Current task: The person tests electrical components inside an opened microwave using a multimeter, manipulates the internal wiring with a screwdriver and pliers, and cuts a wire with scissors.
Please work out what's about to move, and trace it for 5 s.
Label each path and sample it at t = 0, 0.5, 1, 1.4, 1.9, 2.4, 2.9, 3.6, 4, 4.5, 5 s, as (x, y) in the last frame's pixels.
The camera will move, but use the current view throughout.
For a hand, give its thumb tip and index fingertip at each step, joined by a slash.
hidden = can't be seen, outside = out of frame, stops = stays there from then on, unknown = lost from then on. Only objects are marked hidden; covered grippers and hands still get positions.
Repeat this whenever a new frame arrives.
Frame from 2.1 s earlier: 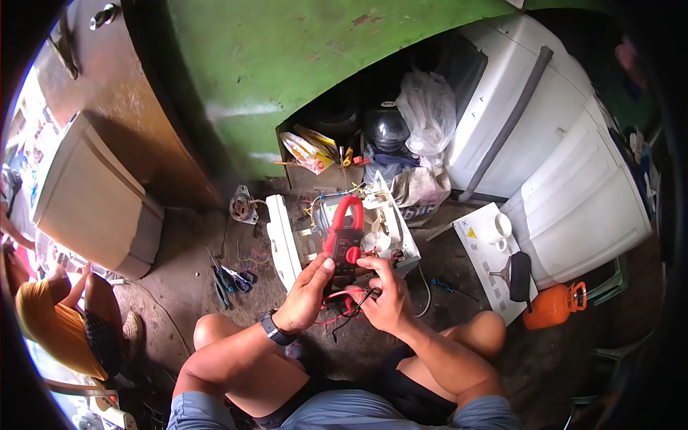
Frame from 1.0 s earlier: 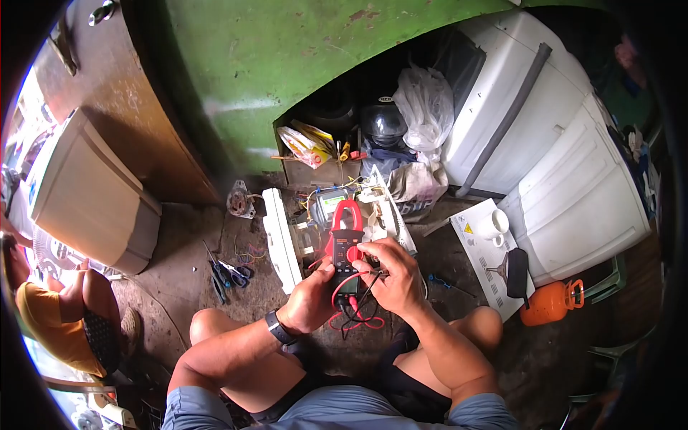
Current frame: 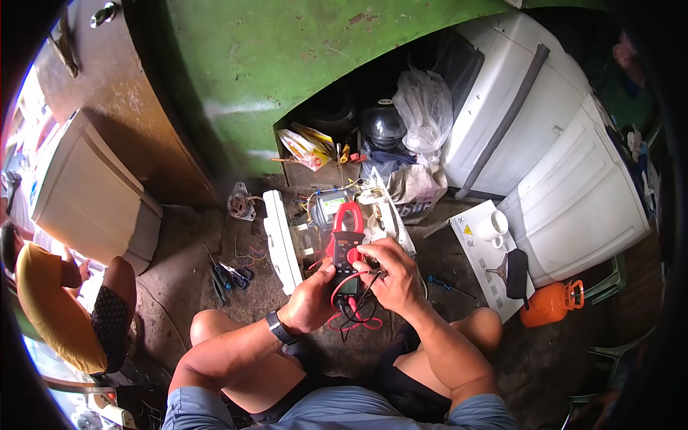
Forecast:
red and black clamp multimeter: (348, 249) (350, 252) (350, 251) (353, 253) (352, 253) (345, 246) (282, 210) (279, 210) (292, 210) (296, 213) (297, 218)
red and black test probes with leads: (376, 274) (377, 271) (382, 274) (383, 271) (383, 272) (398, 276) (416, 355) (546, 343) (402, 337) (378, 337) (387, 327)
left hand: (331, 265)/(350, 253) (333, 267)/(353, 256) (335, 268)/(354, 255) (338, 270)/(354, 256) (339, 271)/(353, 252) (330, 260)/(351, 248) (271, 225)/(281, 209) (279, 215)/(274, 201) (297, 215)/(286, 190) (302, 222)/(290, 200) (361, 322)/(392, 272)
right hand: (358, 269)/(361, 248) (356, 268)/(359, 245) (360, 266)/(360, 250) (362, 267)/(366, 253) (361, 265)/(370, 257) (378, 266)/(386, 255) (417, 353)/(399, 358) (525, 355)/(530, 349) (407, 335)/(388, 330) (384, 335)/(366, 331) (384, 321)/(365, 316)

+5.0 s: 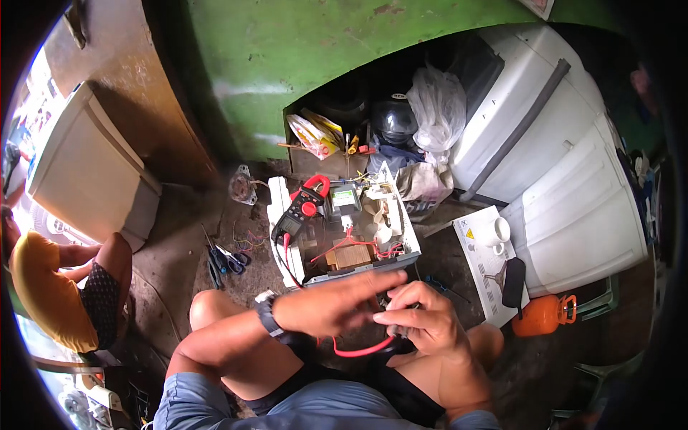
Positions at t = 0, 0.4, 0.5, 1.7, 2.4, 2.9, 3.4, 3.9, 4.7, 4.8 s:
red and black test probes with leads: (394, 331) (338, 326) (335, 311) (345, 298) (240, 291) (264, 303) (264, 303) hidden hidden hidden
long screwdriver with blue and black handle: (215, 252) (215, 252) (215, 252) (215, 252) (215, 252) (215, 252) (213, 250) (217, 265) (423, 280) (433, 276)
left hand: (364, 322)/(401, 274) (363, 322)/(373, 264) (348, 311)/(361, 257) (351, 270)/(356, 248) (240, 300)/(242, 297) (231, 265)/(214, 258) (226, 265)/(213, 258) (223, 275)/(216, 277) (379, 304)/(373, 291) (363, 253)/(353, 246)
right hand: (388, 323)/(371, 318) (350, 317)/(339, 297) (357, 328)/(351, 280) (357, 230)/(352, 224) (313, 348)/(309, 337) (334, 344)/(332, 335) (343, 339)/(339, 331) (340, 338)/(338, 323) (416, 307)/(418, 296) (432, 294)/(440, 279)

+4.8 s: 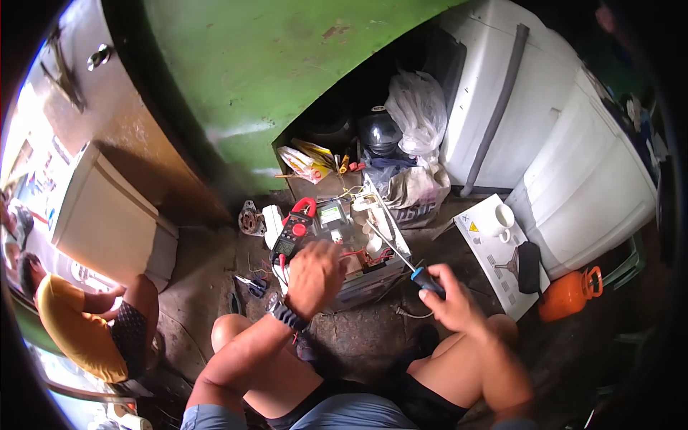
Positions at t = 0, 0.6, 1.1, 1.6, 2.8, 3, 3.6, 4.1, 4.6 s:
long screwdriver with blue and black handle: (418, 273) (404, 256) (402, 263) (400, 265) (409, 240) (405, 255) (410, 231) (408, 234) (408, 248)
left hand: (347, 261)/(337, 256) (349, 246)/(334, 246) (340, 245)/(332, 245) stops
right hand: (421, 291)/(429, 276) (414, 266)/(414, 252) (410, 276)/(412, 261) (409, 277)/(409, 260) (422, 251)/(415, 232) (412, 265)/(411, 256) (422, 242)/(414, 224) (421, 244)/(412, 228) (415, 259)/(413, 245)

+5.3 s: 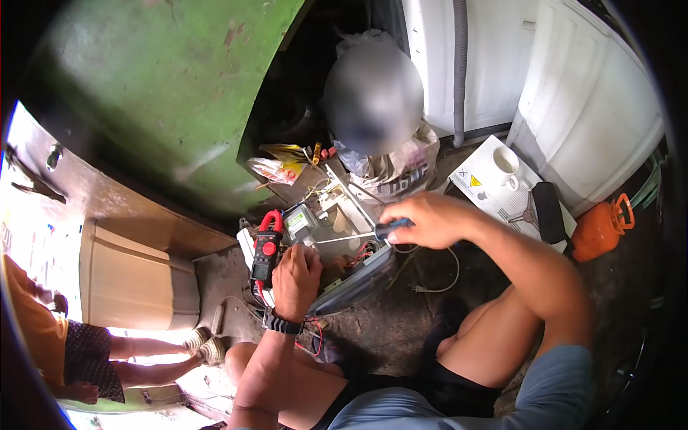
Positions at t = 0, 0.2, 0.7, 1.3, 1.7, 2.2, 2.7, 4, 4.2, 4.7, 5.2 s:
long screwdriver with blue and black handle: (378, 231) (382, 242) (365, 196) (382, 238) (380, 244) (376, 250) (367, 197) (362, 192) (374, 219) (367, 196) (372, 199)
right hand: (392, 241)/(385, 225) (395, 254)/(389, 233) (385, 202)/(363, 189) (394, 249)/(388, 231) (394, 257)/(388, 237) (389, 265)/(385, 244) (383, 202)/(364, 189) (375, 197)/(362, 185) (388, 228)/(380, 211) (379, 199)/(367, 188) (385, 203)/(374, 194)

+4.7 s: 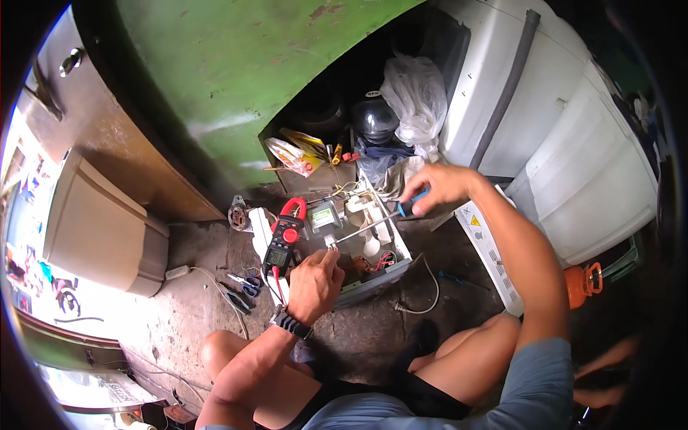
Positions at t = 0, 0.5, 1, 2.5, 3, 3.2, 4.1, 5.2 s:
long screwdriver with blue and black handle: (402, 210) (405, 214) (396, 199) (399, 218) (372, 207) (352, 186) (379, 265) (370, 245)
right hand: (415, 216)/(402, 202) (417, 220)/(405, 209) (406, 199)/(393, 190) (412, 222)/(404, 208) (391, 196)/(393, 198) (356, 180)/(350, 176) (393, 283)/(399, 273) (393, 250)/(396, 248)

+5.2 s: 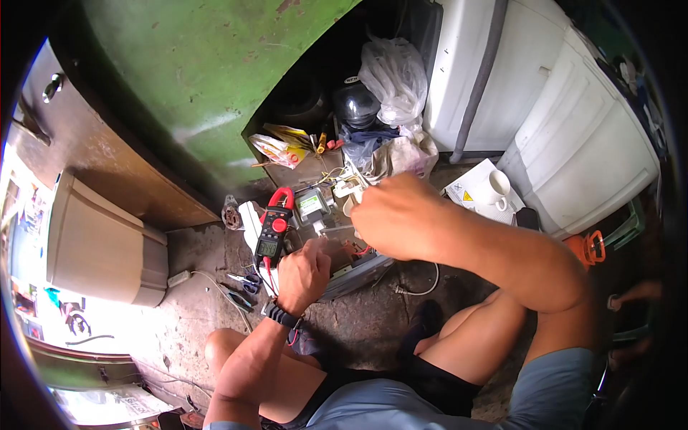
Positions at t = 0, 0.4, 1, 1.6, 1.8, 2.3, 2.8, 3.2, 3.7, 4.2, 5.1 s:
long screwdriver with blue and black handle: (353, 226) (368, 220) (361, 208) (401, 198) (448, 276) (387, 328) (407, 304) (414, 269) (378, 271) (375, 271) (365, 281)
white connector with red wires: (321, 231) (322, 231) (322, 231) (318, 232) (320, 238) (322, 253) (318, 251) (314, 249) (317, 246) (319, 253) (318, 254)
left hand: (321, 252)/(322, 243) (320, 250)/(323, 245) (321, 251)/(322, 247) (318, 254)/(309, 227) (323, 261)/(314, 237) (336, 289)/(338, 268) (333, 281)/(328, 270) (345, 282)/(336, 253) (349, 280)/(346, 249) (350, 288)/(343, 260) (351, 285)/(344, 258)
right hand: (377, 229)/(380, 227) (377, 226)/(388, 213) (376, 203)/(374, 198) (417, 209)/(406, 183) (456, 288)/(446, 270) (387, 332)/(387, 323) (406, 314)/(407, 301) (415, 284)/(413, 258) (383, 284)/(374, 259) (380, 282)/(369, 259) (371, 297)/(363, 269)

